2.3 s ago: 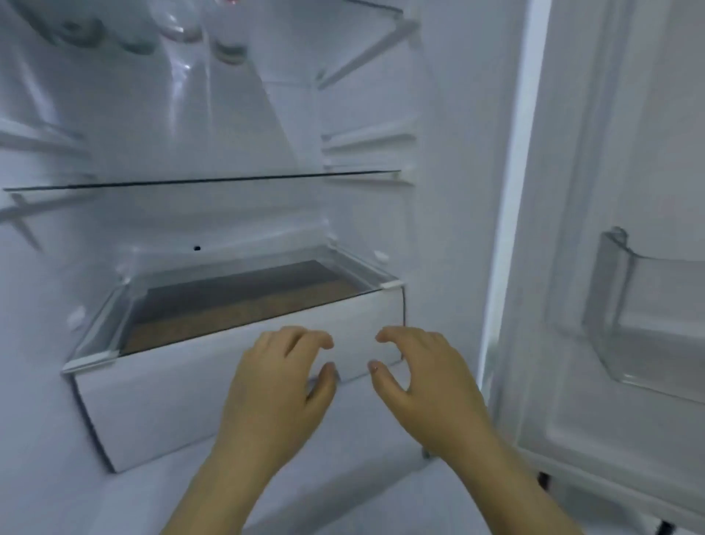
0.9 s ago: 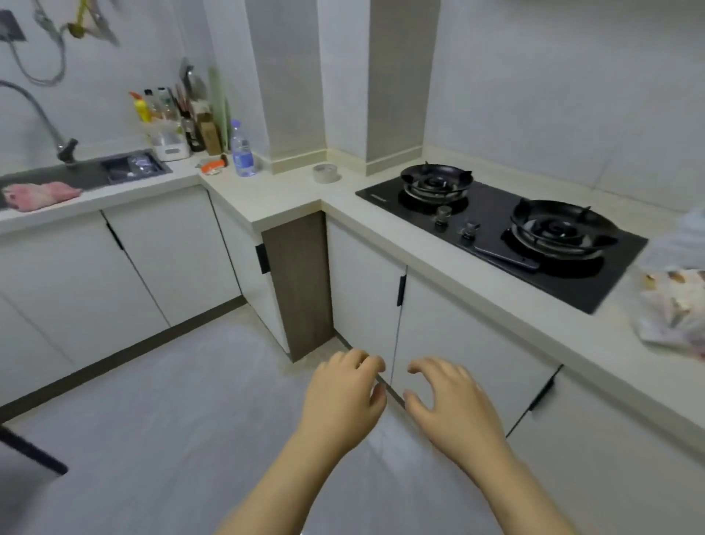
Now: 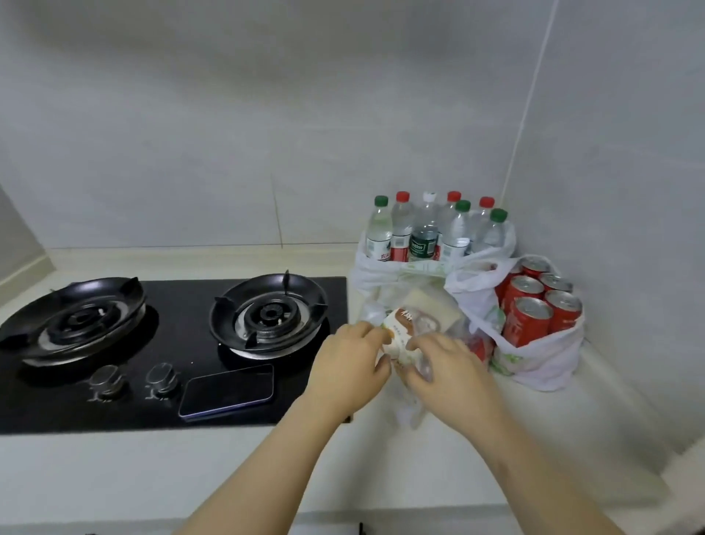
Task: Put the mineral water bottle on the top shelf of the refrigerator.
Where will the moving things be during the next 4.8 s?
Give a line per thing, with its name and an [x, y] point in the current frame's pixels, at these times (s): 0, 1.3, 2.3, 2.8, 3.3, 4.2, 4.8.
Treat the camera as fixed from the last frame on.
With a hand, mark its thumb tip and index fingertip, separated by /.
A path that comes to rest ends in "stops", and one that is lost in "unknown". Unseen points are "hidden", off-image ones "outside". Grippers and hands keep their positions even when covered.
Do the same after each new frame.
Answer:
green-capped water bottle: [456, 234] [456, 234] [453, 244] [453, 246] [447, 244] [435, 232] [430, 212]
green-capped water bottle: [490, 236] [490, 236] [490, 236] [491, 231] [482, 230] [484, 220] [507, 195]
left hand: [389, 348]/[391, 330] [463, 223]/[468, 192] [470, 236]/[462, 231] [468, 237]/[461, 231] [457, 234]/[454, 230] [440, 221]/[437, 213] [436, 205]/[430, 188]
right hand: [403, 359]/[401, 341] [485, 217]/[486, 198] [491, 224]/[488, 202] [483, 231]/[483, 219] [468, 229]/[470, 220] [471, 215]/[473, 208] [493, 196]/[501, 178]

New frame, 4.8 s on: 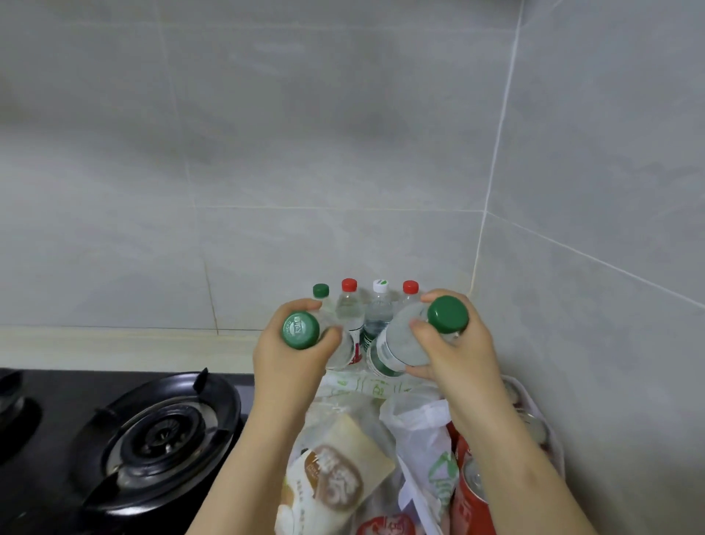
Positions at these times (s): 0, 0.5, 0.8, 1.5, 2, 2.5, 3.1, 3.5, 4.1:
green-capped water bottle: [323, 340] [53, 475] outside hidden hidden hidden hidden hidden hidden
green-capped water bottle: [410, 336] [197, 441] outside hidden hidden hidden hidden hidden hidden
left hand: [337, 327]/[326, 305] [96, 447]/[66, 420] outside unknown
right hand: [411, 321]/[417, 301] [196, 425]/[187, 404] outside unknown

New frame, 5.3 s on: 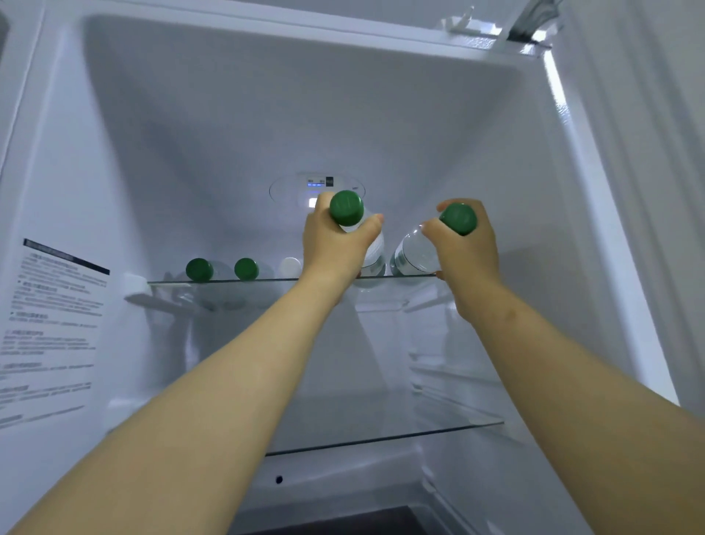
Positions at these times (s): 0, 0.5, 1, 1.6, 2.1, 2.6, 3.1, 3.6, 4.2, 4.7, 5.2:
green-capped water bottle: [361, 237] [376, 248] [381, 255] [381, 260] [378, 266] [381, 267] [381, 271] [370, 283] [370, 283] [370, 283] hidden
green-capped water bottle: [427, 245] [426, 250] [423, 254] [416, 258] [409, 266] [408, 268] [410, 268] [403, 286] [403, 286] [403, 286] hidden
left hand: [380, 209]/[358, 207] [403, 237]/[375, 223] [387, 225]/[384, 224] [381, 243]/[378, 248] [374, 259]/[374, 258] [377, 262]/[371, 260] [376, 258]/[379, 243] [361, 250]/[360, 238] [358, 471]/[350, 452] outside outside
right hand: [424, 221]/[438, 206] [425, 232]/[432, 214] [426, 219]/[430, 227] [427, 234]/[414, 236] [422, 254]/[401, 251] [417, 259]/[400, 258] [417, 257]/[411, 239] [401, 263]/[404, 240] [398, 476]/[395, 432] outside outside

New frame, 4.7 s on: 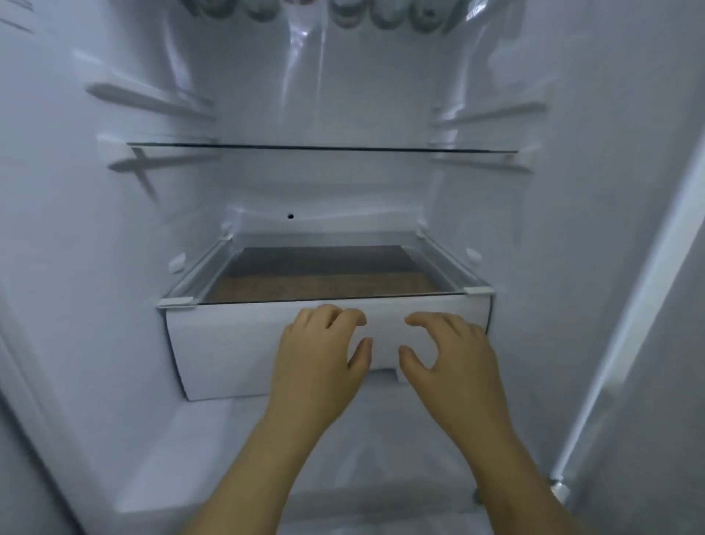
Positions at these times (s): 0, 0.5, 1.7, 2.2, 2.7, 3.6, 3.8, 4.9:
left hand: [365, 343]/[358, 329] outside/[440, 516] unknown
right hand: [400, 343]/[403, 309] outside/[470, 491] unknown

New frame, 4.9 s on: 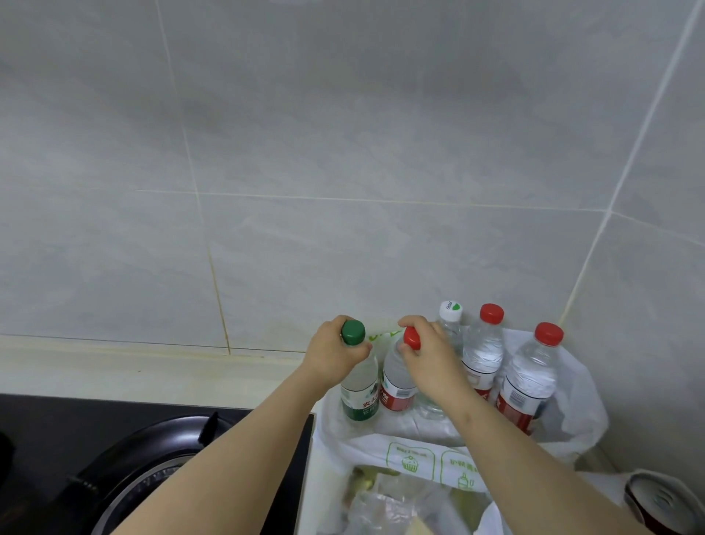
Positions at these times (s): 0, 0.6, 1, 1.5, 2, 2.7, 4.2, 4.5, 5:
green-capped water bottle: [358, 373] [354, 375] [357, 377] [356, 382] [277, 439] outside hidden hidden hidden
red-capped water bottle: [401, 371] [404, 378] [402, 378] [420, 388] [446, 429] [241, 524] hidden hidden hidden
left hand: [369, 342]/[362, 330] [369, 347]/[364, 336] [379, 360]/[371, 345] [368, 360]/[363, 338] [296, 404]/[272, 380] outside unknown
right hand: [401, 340]/[395, 321] [392, 360]/[397, 345] [390, 365]/[392, 353] [414, 372]/[415, 352] [440, 425]/[455, 399] [228, 530]/[236, 504] unknown

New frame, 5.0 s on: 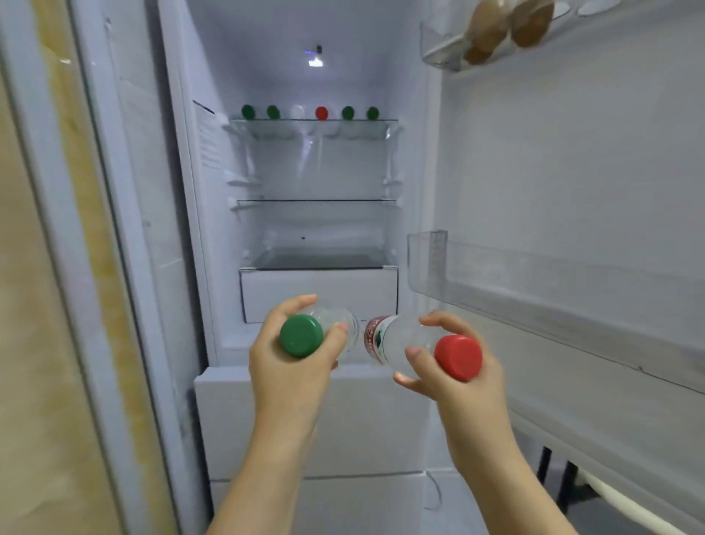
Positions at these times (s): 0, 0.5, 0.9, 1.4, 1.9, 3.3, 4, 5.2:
green-capped water bottle: [322, 331] [314, 216] [271, 168] [233, 118] [241, 91] [256, 91] [269, 93] [263, 95]
red-capped water bottle: [414, 345] [390, 212] [333, 165] [275, 121] [279, 99] [287, 93] [287, 93] [282, 95]
left hand: [344, 319]/[323, 297] [324, 216]/[308, 195] [284, 165]/[260, 147] [251, 117]/[230, 101] [255, 85]/[237, 71] [270, 81]/[258, 73] [269, 93]/[262, 78] [257, 101]/[261, 93]
right hand: [400, 351]/[414, 326] [386, 223]/[395, 202] [327, 171]/[339, 153] [270, 129]/[276, 113] [274, 99]/[277, 83] [281, 87]/[280, 74] [281, 89]/[280, 72] [274, 93]/[279, 78]

